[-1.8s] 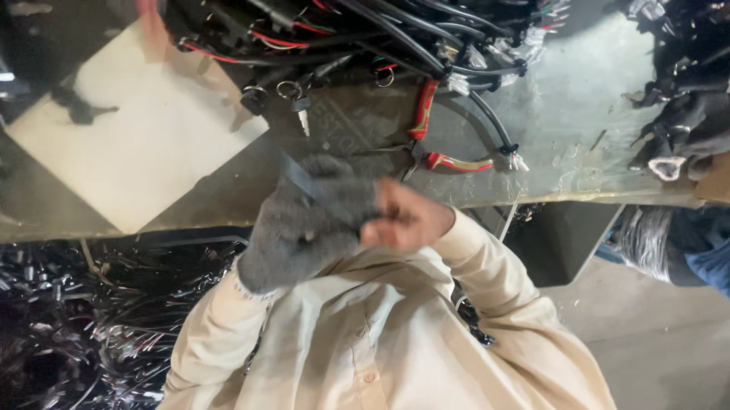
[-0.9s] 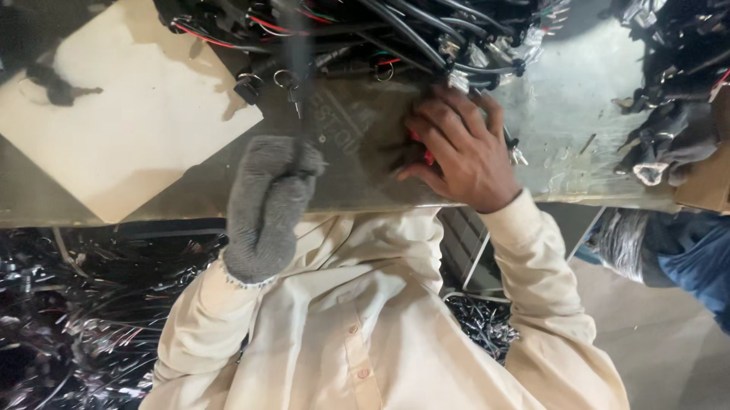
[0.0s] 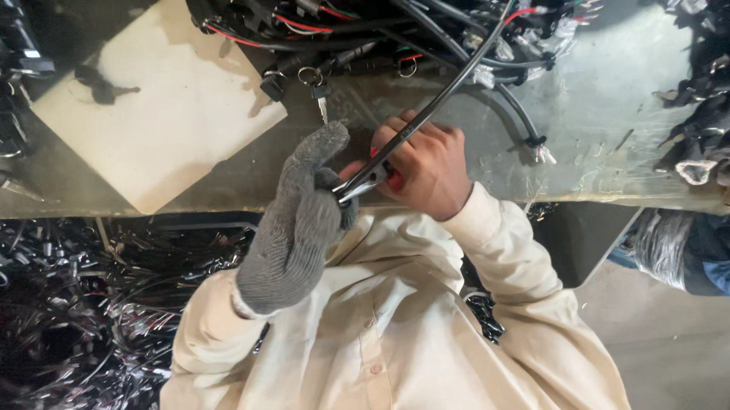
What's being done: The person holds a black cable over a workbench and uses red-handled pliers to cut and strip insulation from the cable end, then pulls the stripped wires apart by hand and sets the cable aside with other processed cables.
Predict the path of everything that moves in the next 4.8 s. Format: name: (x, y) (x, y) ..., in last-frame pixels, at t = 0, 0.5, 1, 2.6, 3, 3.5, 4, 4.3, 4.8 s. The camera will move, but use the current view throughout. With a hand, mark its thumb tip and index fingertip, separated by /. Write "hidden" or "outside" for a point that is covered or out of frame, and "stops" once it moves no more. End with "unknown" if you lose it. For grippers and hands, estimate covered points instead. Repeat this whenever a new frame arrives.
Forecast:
red-handled pliers: (383, 173) (379, 181) (383, 181) (390, 132) stops
black cable with key switch: (429, 110) (402, 99) (426, 98) hidden hidden hidden hidden hidden hidden
black cable with key switch: hidden hidden hidden hidden (374, 79) (322, 320) (324, 111) (517, 279) (333, 154)
left hand: (356, 224)/(355, 170) (349, 203)/(329, 147) (345, 194)/(322, 136) (230, 108)/(185, 52) (381, 191)/(384, 185) (370, 210)/(373, 181) (355, 218)/(379, 227) (452, 286)/(457, 290) (339, 173)/(345, 141)
right hand: (350, 174)/(386, 155) (358, 184)/(370, 158) (379, 190)/(386, 163) unknown

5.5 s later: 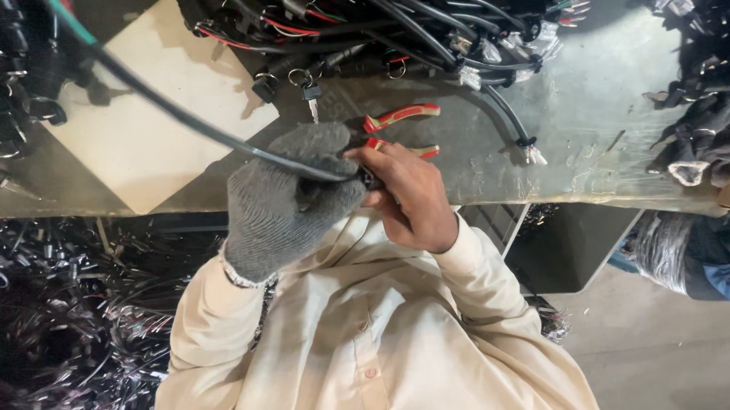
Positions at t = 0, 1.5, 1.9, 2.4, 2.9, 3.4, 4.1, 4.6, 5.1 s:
red-handled pliers: (382, 129) (372, 135) (461, 146) (394, 174) (386, 181) (386, 184) (389, 189) (379, 140) (395, 140)
black cable with key switch: (211, 132) (248, 59) (443, 121) (440, 119) (395, 100) (425, 103) (467, 149) hidden hidden
left hand: (358, 192)/(339, 163) (334, 177)/(331, 138) (365, 206)/(368, 174) (374, 216)/(364, 141) (356, 199)/(329, 127) (350, 194)/(321, 129) (352, 236)/(376, 166) unknown
right hand: (366, 192)/(357, 154) (352, 190)/(384, 121) (395, 179)/(398, 152) (358, 172)/(402, 157) (372, 191)/(383, 152) (381, 191)/(395, 167) (337, 194)/(373, 173) (348, 164)/(382, 106) outside

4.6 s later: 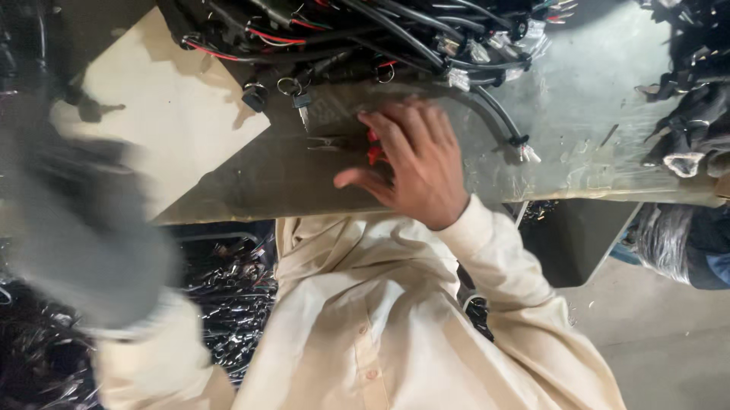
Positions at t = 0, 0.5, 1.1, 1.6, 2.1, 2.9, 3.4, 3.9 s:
black cable with key switch: hidden hidden (431, 88) (312, 211) (431, 210) (347, 143) (215, 199) (281, 107)
right hand: (340, 169)/(371, 110) outside (441, 122)/(404, 116) (358, 238)/(354, 214) (430, 243)/(446, 213) (425, 128)/(406, 100) (367, 195)/(360, 157) (373, 190)/(360, 156)

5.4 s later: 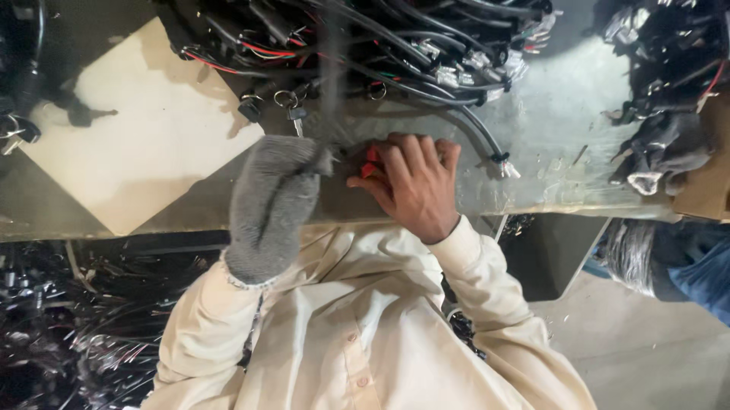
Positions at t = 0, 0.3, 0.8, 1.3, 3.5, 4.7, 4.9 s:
red-handled pliers: (372, 161) (415, 180) (386, 190) (377, 196) (387, 147) stops
black cable with key switch: (332, 80) (426, 107) (423, 152) (405, 126) hidden hidden hidden
black cable with key switch: hidden hidden hidden hidden hidden (366, 313) (300, 231)
left hand: (302, 173)/(312, 154) (346, 205)/(360, 182) (350, 226)/(362, 185) (334, 206)/(328, 158) (206, 92)/(166, 40) (345, 217)/(360, 189) (260, 265)/(320, 228)
right hand: (355, 186)/(384, 146) (393, 198)/(397, 160) (351, 190)/(377, 169) (359, 196)/(375, 173) unknown

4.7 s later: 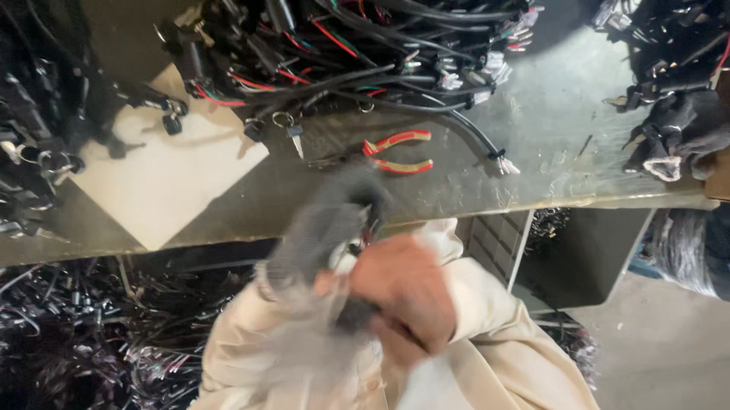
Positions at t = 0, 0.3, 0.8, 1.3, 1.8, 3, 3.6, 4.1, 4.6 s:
red-handled pliers: (376, 155) (376, 155) (376, 155) (376, 155) (376, 155) (376, 155) (376, 155) (416, 169) (366, 200)
black cable with key switch: (356, 307) (291, 235) (443, 287) (311, 104) (231, 237) (209, 230) (234, 117) (357, 121) (387, 133)
left hand: (334, 220)/(350, 194) (241, 260)/(298, 227) (452, 349)/(457, 319) (300, 183)/(322, 169) (320, 221)/(299, 191) (341, 215)/(346, 187) (322, 201)/(326, 169) (327, 220)/(334, 189) (343, 250)/(345, 210)
right hand: (321, 302)/(303, 267) (331, 250)/(316, 227) (676, 270)/(556, 308) (403, 174)/(414, 147) (359, 207)/(346, 175) (351, 221)/(355, 228) (349, 198)/(356, 174) (398, 178)/(392, 169) (337, 206)/(374, 183)

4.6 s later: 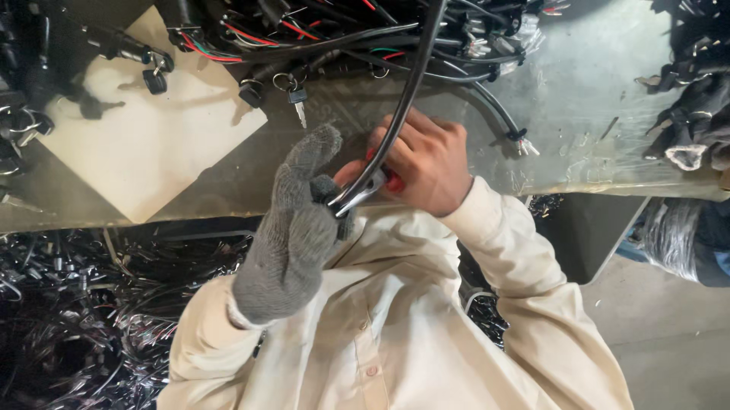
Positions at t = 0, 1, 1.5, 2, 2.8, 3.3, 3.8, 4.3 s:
red-handled pliers: (379, 178) (363, 188) (376, 173) (369, 124) stops
black cable with key switch: (406, 102) (419, 100) (388, 100) hidden hidden hidden hidden hidden
black cable with key switch: hidden hidden hidden hidden (378, 144) (482, 110) (293, 164) (491, 266)
left hand: (350, 231)/(354, 187) (332, 185)/(304, 142) (333, 209)/(336, 159) (200, 94)/(142, 29) (362, 230)/(375, 217) (361, 191)/(372, 148) (295, 231)/(343, 219) (455, 277)/(460, 285)
right hand: (341, 181)/(385, 158) (351, 205)/(367, 171) (360, 168)/(360, 142) (313, 47)/(279, 17) (436, 175)/(438, 140) (428, 195)/(458, 186) (332, 298)/(344, 265) (721, 264)/(683, 195)

